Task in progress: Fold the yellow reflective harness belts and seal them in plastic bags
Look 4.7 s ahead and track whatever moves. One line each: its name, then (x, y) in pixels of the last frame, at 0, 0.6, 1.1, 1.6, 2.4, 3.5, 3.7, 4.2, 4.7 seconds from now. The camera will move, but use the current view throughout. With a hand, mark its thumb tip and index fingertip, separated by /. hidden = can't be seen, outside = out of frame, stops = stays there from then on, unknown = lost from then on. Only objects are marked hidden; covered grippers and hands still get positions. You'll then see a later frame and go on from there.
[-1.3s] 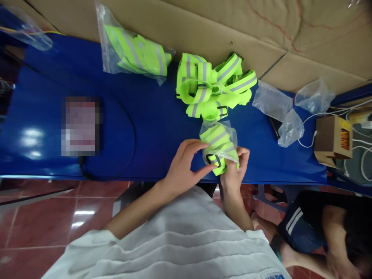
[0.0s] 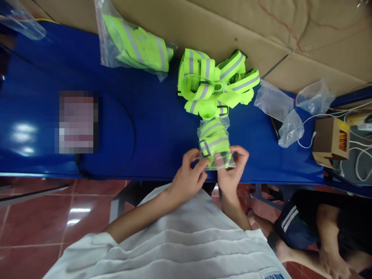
yellow reflective harness belt: (214, 141) (210, 140) (223, 178) (207, 159) (205, 152) (201, 151) (202, 151) (204, 152) (206, 153)
clear zip plastic bag: (215, 143) (210, 144) (224, 181) (208, 153) (206, 147) (201, 146) (202, 146) (205, 147) (208, 148)
left hand: (201, 166)/(208, 159) (207, 174)/(214, 174) (209, 188)/(215, 166) (203, 148)/(206, 131) (195, 129)/(196, 116) (193, 121)/(195, 116) (194, 122)/(196, 114) (202, 125)/(197, 114) (208, 124)/(202, 115)
right hand: (218, 156)/(229, 152) (213, 156)/(226, 158) (229, 196)/(241, 161) (222, 145)/(217, 129) (228, 138)/(230, 130) (223, 129)/(224, 132) (222, 130)/(222, 130) (223, 132)/(224, 133) (224, 133)/(225, 133)

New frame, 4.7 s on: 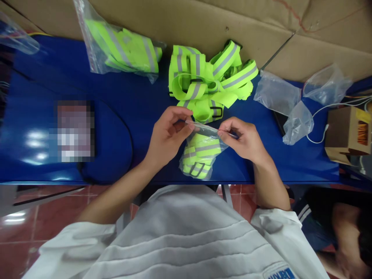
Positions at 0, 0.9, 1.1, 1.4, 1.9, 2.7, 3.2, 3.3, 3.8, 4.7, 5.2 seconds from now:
yellow reflective harness belt: (199, 157) (203, 156) (202, 157) (201, 158) (199, 160) (194, 154) (189, 156) (185, 156) (195, 153) (126, 74) (124, 76)
clear zip plastic bag: (201, 151) (204, 152) (203, 153) (201, 154) (199, 155) (194, 151) (191, 152) (187, 152) (197, 149) (117, 66) (111, 68)
left hand: (198, 127)/(192, 117) (211, 130)/(204, 121) (208, 130)/(202, 124) (209, 134)/(202, 124) (206, 133)/(204, 125) (201, 130)/(196, 127) (175, 131)/(187, 127) (170, 133)/(184, 128) (179, 137)/(190, 129) (94, 67)/(75, 40) (144, 129)/(142, 100)
right hand: (218, 134)/(220, 134) (214, 133)/(215, 134) (212, 134)/(214, 135) (209, 135)/(211, 135) (210, 134)/(210, 134) (213, 136)/(212, 129) (216, 126)/(217, 130) (215, 128)/(214, 130) (219, 128)/(217, 127) (230, 120)/(219, 120) (248, 123)/(246, 112)

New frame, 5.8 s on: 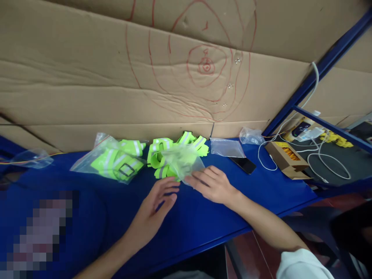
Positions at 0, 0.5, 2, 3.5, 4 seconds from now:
crumpled clear plastic bag: (183, 161) (215, 141) (227, 151) stops
yellow reflective harness belt: (167, 170) (174, 167) (173, 171) (180, 181) (180, 181)
left hand: (174, 192)/(176, 180) (171, 190)/(172, 171) (157, 164)/(158, 166) (175, 191)/(176, 181) (173, 174)/(173, 185)
right hand: (198, 179)/(185, 176) (212, 161)/(206, 153) (190, 185)/(194, 162) (193, 179)/(190, 169) (189, 187)/(190, 160)

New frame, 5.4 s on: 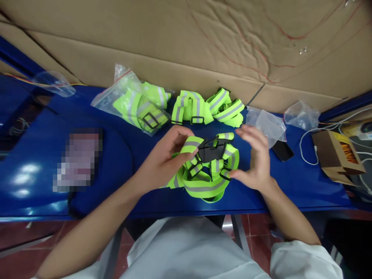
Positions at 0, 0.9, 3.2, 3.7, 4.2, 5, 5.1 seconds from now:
yellow reflective harness belt: (206, 167) (212, 175) hidden hidden (206, 164) (200, 163) (201, 158)
left hand: (198, 151)/(193, 142) (204, 166)/(209, 158) unknown
right hand: (225, 166)/(234, 134) (212, 174)/(218, 147) unknown

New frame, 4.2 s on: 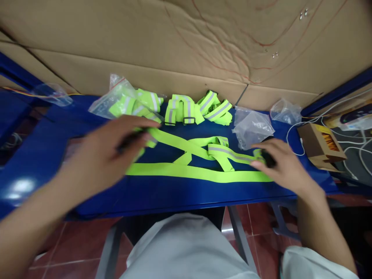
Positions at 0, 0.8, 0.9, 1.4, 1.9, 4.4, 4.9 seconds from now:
yellow reflective harness belt: (196, 157) (194, 160) (194, 155) (188, 137) (199, 138) (218, 115) (216, 102)
left hand: (149, 135)/(158, 125) (194, 138)/(196, 136) (195, 135)/(195, 128) (177, 110)/(179, 111) (199, 117)/(201, 110) (176, 127)/(179, 116) (165, 91)/(157, 75)
right hand: (252, 164)/(252, 149) (218, 169)/(222, 158) (208, 172)/(216, 154) (226, 152)/(224, 155) (222, 115)/(220, 105) unknown

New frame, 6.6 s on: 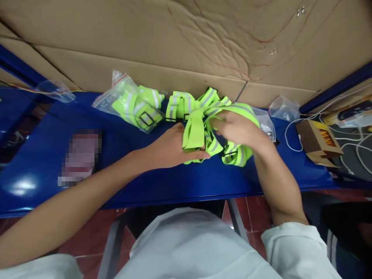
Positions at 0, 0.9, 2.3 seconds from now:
yellow reflective harness belt: (214, 136) (199, 131) (205, 119)
left hand: (209, 153)/(201, 150) (205, 130)/(199, 107) (202, 118)/(196, 98)
right hand: (210, 122)/(219, 132) (207, 126)/(216, 138) (242, 114)/(246, 115)

